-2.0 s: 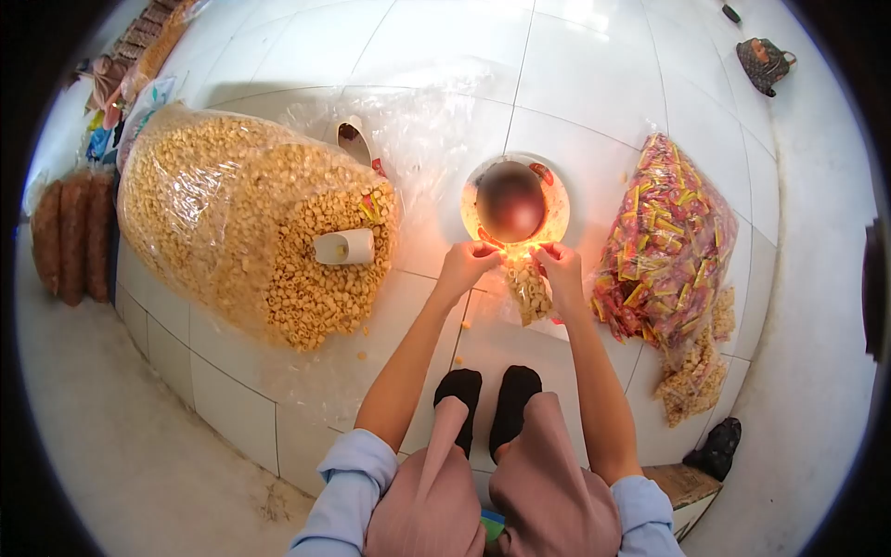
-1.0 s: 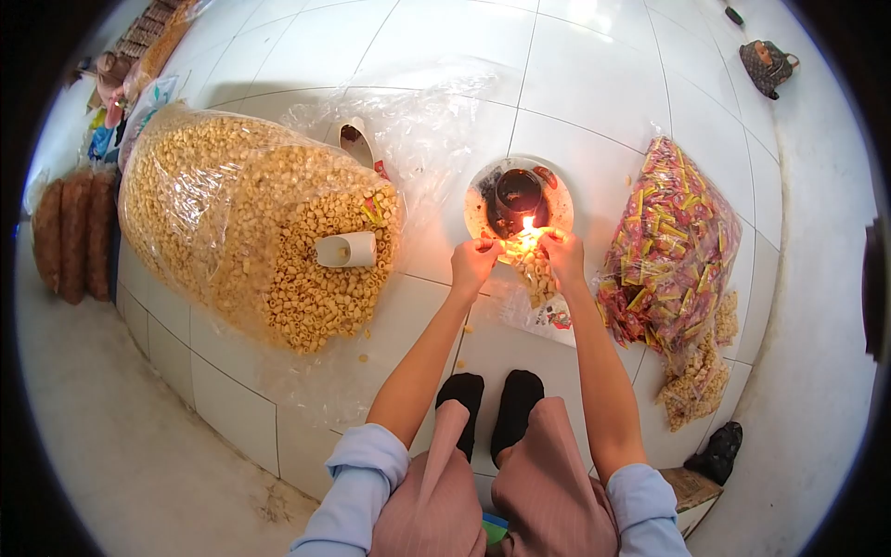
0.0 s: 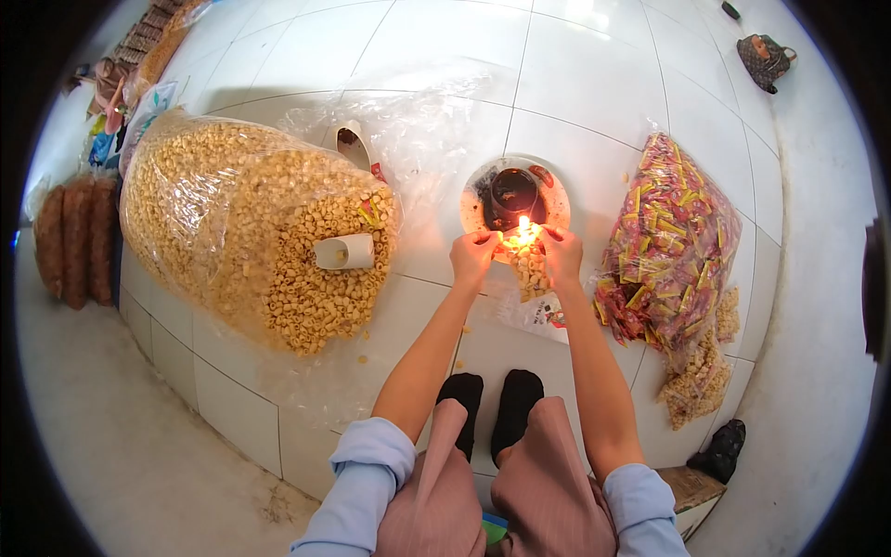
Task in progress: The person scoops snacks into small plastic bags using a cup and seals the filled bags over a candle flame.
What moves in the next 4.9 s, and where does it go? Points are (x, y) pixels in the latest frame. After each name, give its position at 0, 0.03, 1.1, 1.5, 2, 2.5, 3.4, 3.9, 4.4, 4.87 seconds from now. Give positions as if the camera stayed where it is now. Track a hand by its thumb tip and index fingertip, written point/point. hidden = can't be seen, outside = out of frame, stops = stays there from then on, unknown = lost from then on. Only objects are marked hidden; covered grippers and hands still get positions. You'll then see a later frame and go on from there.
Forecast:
small clear snack bag: (526, 266) (526, 266) (508, 329) (544, 305) (529, 294) (529, 294) (528, 268) (534, 265) (536, 264) (526, 287)
left hand: (499, 234)/(498, 237) (498, 236)/(497, 239) (500, 402)/(505, 398) (541, 380)/(542, 369) (514, 258)/(512, 247) (507, 264)/(508, 265) (500, 241)/(500, 239) (511, 238)/(511, 236) (515, 238)/(514, 238) (489, 259)/(483, 249)
right hand: (540, 229)/(538, 226) (539, 231)/(536, 229) (575, 383)/(586, 368) (645, 359)/(657, 300) (557, 268)/(553, 267) (546, 259)/(542, 261) (545, 234)/(542, 233) (554, 231)/(552, 231) (557, 232)/(555, 232) (539, 255)/(541, 252)

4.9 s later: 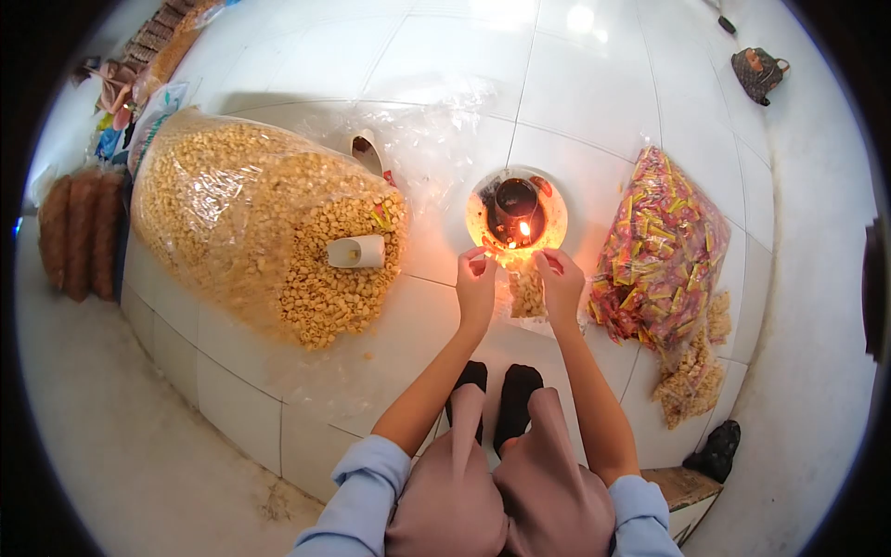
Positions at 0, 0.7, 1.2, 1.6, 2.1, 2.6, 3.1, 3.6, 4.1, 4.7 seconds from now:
small clear snack bag: (526, 288) (600, 409) (638, 381) (690, 371) (699, 379) (692, 381) (697, 373) stops
left hand: (494, 258)/(488, 250) outside (701, 485)/(722, 398) (757, 406)/(744, 394) (730, 409)/(729, 379) (711, 388)/(719, 371) (555, 361)/(559, 352) (482, 305)/(484, 299) (501, 302)/(493, 301) (488, 299)/(486, 304)
right hand: (539, 255)/(541, 253) (677, 489)/(684, 475) (723, 457)/(716, 424) (776, 415)/(764, 398) (747, 404)/(741, 393) (717, 387)/(718, 387) (616, 397)/(613, 397) (531, 320)/(536, 315) (513, 312)/(521, 305) (499, 305)/(517, 305)

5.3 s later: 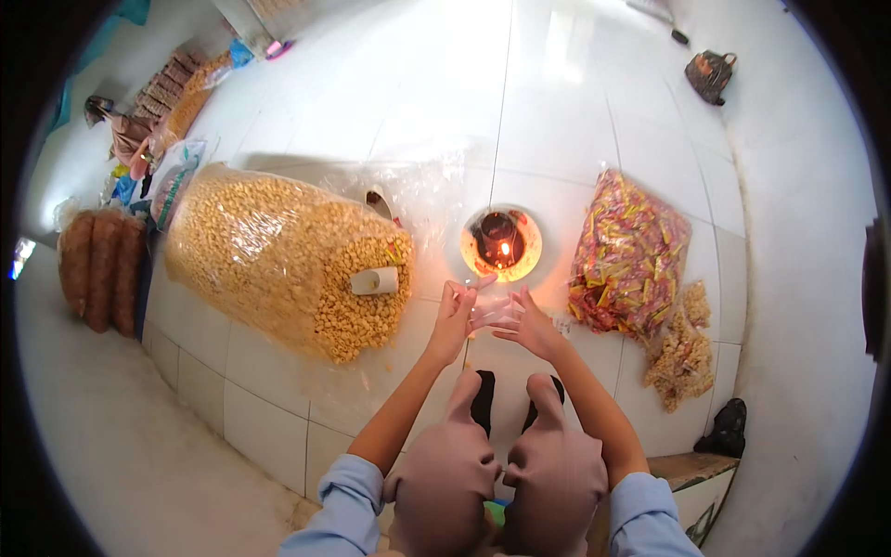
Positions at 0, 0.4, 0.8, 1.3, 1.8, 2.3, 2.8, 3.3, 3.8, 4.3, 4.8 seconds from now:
small clear snack bag: (491, 311) (547, 238) (564, 245) (556, 261) (559, 262) (578, 294) (580, 311) (573, 313) (621, 286) (545, 332) (370, 318)
red and yellow seasoning sachet: hidden hidden hidden hidden hidden hidden hidden (605, 318) (654, 279) (514, 302) (373, 322)
left hand: (472, 289)/(468, 295) (490, 218)/(481, 221) (516, 242)/(484, 211) (520, 242)/(513, 236) (508, 254)/(505, 240) (576, 305)/(581, 266) (582, 323)/(575, 311) (575, 327)/(569, 316) (629, 298)/(616, 279) (558, 330)/(529, 293) (372, 341)/(356, 289)
right hand: (520, 289)/(500, 296) (621, 224)/(620, 225) (646, 249)/(658, 250) (633, 266)/(618, 249) (628, 287)/(620, 258) (584, 300)/(576, 274) (608, 312)/(607, 309) (602, 321)/(608, 317) (678, 283)/(679, 280) (550, 333)/(557, 325) (394, 265)/(400, 269)

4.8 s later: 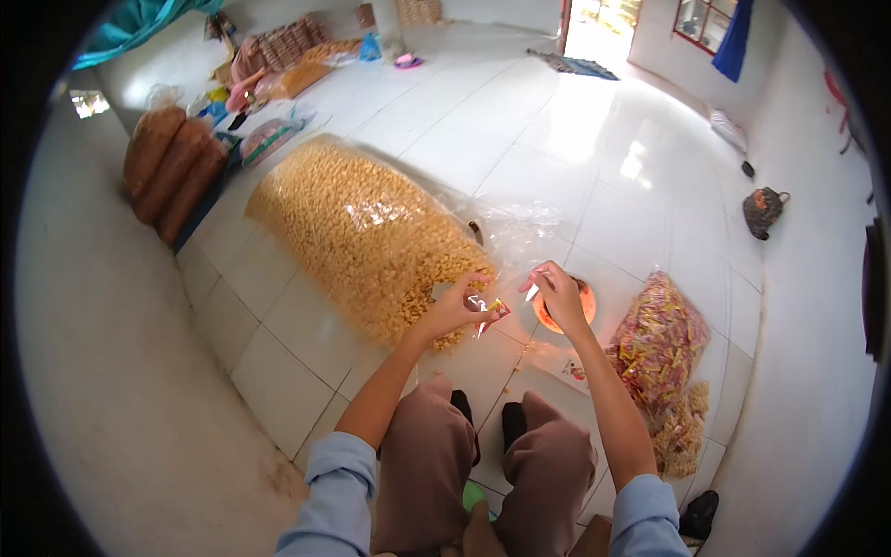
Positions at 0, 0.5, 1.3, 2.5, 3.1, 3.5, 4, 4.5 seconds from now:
small clear snack bag: (496, 305) (464, 314) (427, 314) (442, 285) (441, 286) (441, 282) (438, 281) (434, 281)
white plastic scoop cup: (444, 292) (444, 292) (465, 280) (468, 255) (458, 249) (455, 246) (448, 243) (458, 274)
left hand: (497, 320)/(486, 283) (462, 332)/(458, 312) (430, 321)/(420, 311) (446, 294)/(438, 281) (447, 294)/(437, 280) (446, 294)/(433, 279) (445, 291)/(431, 279) (445, 290)/(419, 269)
right hand: (533, 273)/(532, 278) (475, 309)/(472, 306) (474, 287)/(466, 265) (487, 261)/(474, 238) (479, 251)/(463, 233) (475, 252)/(460, 231) (469, 249)/(453, 231) (472, 285)/(468, 266)

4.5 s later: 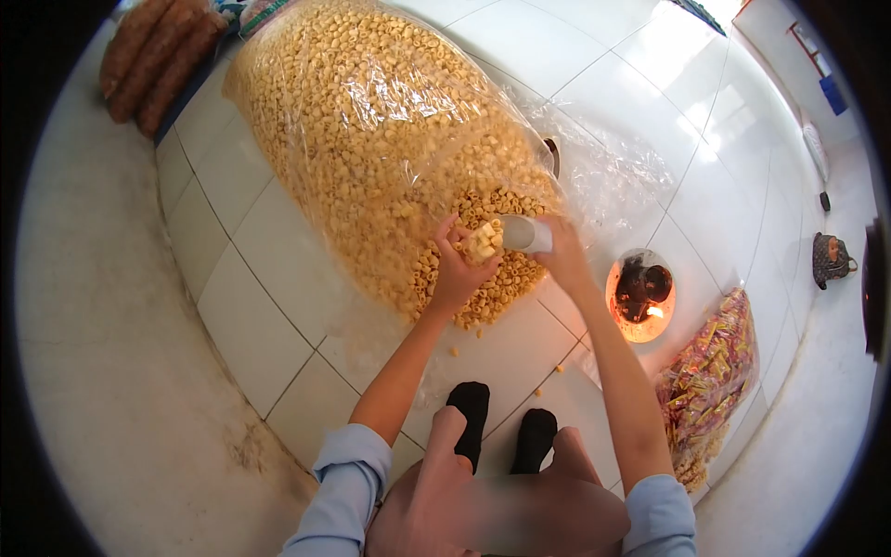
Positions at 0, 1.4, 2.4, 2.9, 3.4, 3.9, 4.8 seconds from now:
small clear snack bag: (482, 241) (508, 227) (515, 221) (518, 226) (510, 234) (523, 234) (526, 208)
white plastic scoop cup: (523, 234) (528, 267) stops
left hand: (497, 258)/(459, 214) (494, 207)/(491, 203) (511, 200)/(504, 189) (514, 208)/(511, 194) (510, 198)/(507, 184) (521, 207)/(519, 196) (529, 217)/(525, 194)
right hand: (539, 251)/(540, 221) (529, 229)/(539, 195) (519, 247)/(533, 209) (515, 238)/(526, 213) (531, 218)/(531, 200) (543, 201)/(548, 201) (531, 247)/(533, 238)

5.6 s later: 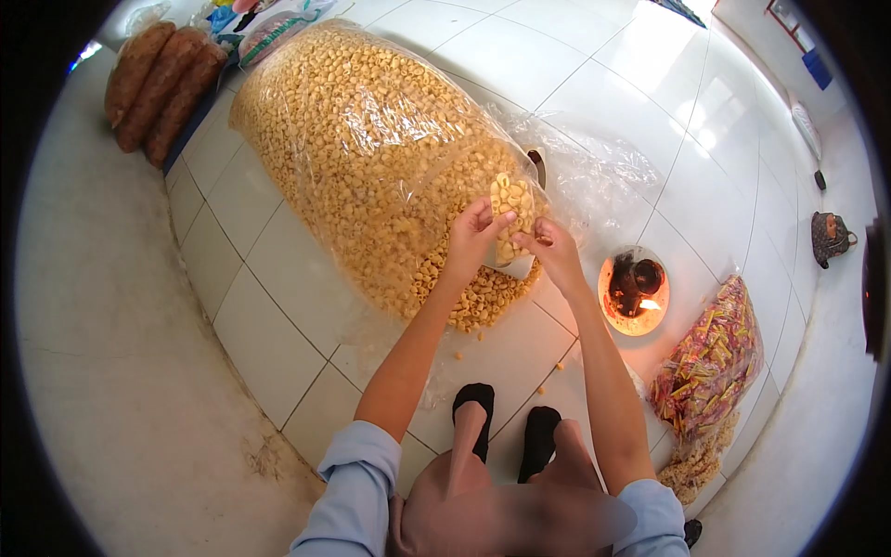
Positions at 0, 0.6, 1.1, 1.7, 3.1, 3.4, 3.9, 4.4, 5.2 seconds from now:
small clear snack bag: (511, 216) (512, 215) (512, 241) (514, 247) (507, 244) (507, 246) (474, 254) (444, 241) (470, 249)
white plastic scoop cup: (507, 260) (507, 260) (507, 260) (507, 260) (507, 260) (507, 260) (508, 257) (529, 241) (515, 200)
left hand: (511, 216)/(510, 200) (511, 219)/(508, 196) (504, 206)/(506, 206) (503, 213)/(501, 214) (517, 262)/(508, 234) (506, 237)/(505, 218) (484, 253)/(477, 236) (462, 253)/(454, 238) (489, 262)/(475, 243)
right hand: (514, 243)/(523, 234) (530, 215)/(535, 194) (531, 209)/(534, 204) (522, 222)/(526, 221) (518, 228)/(521, 222) (516, 227)/(518, 221) (515, 255)/(529, 230) (555, 256)/(548, 225) (570, 226)/(557, 175)

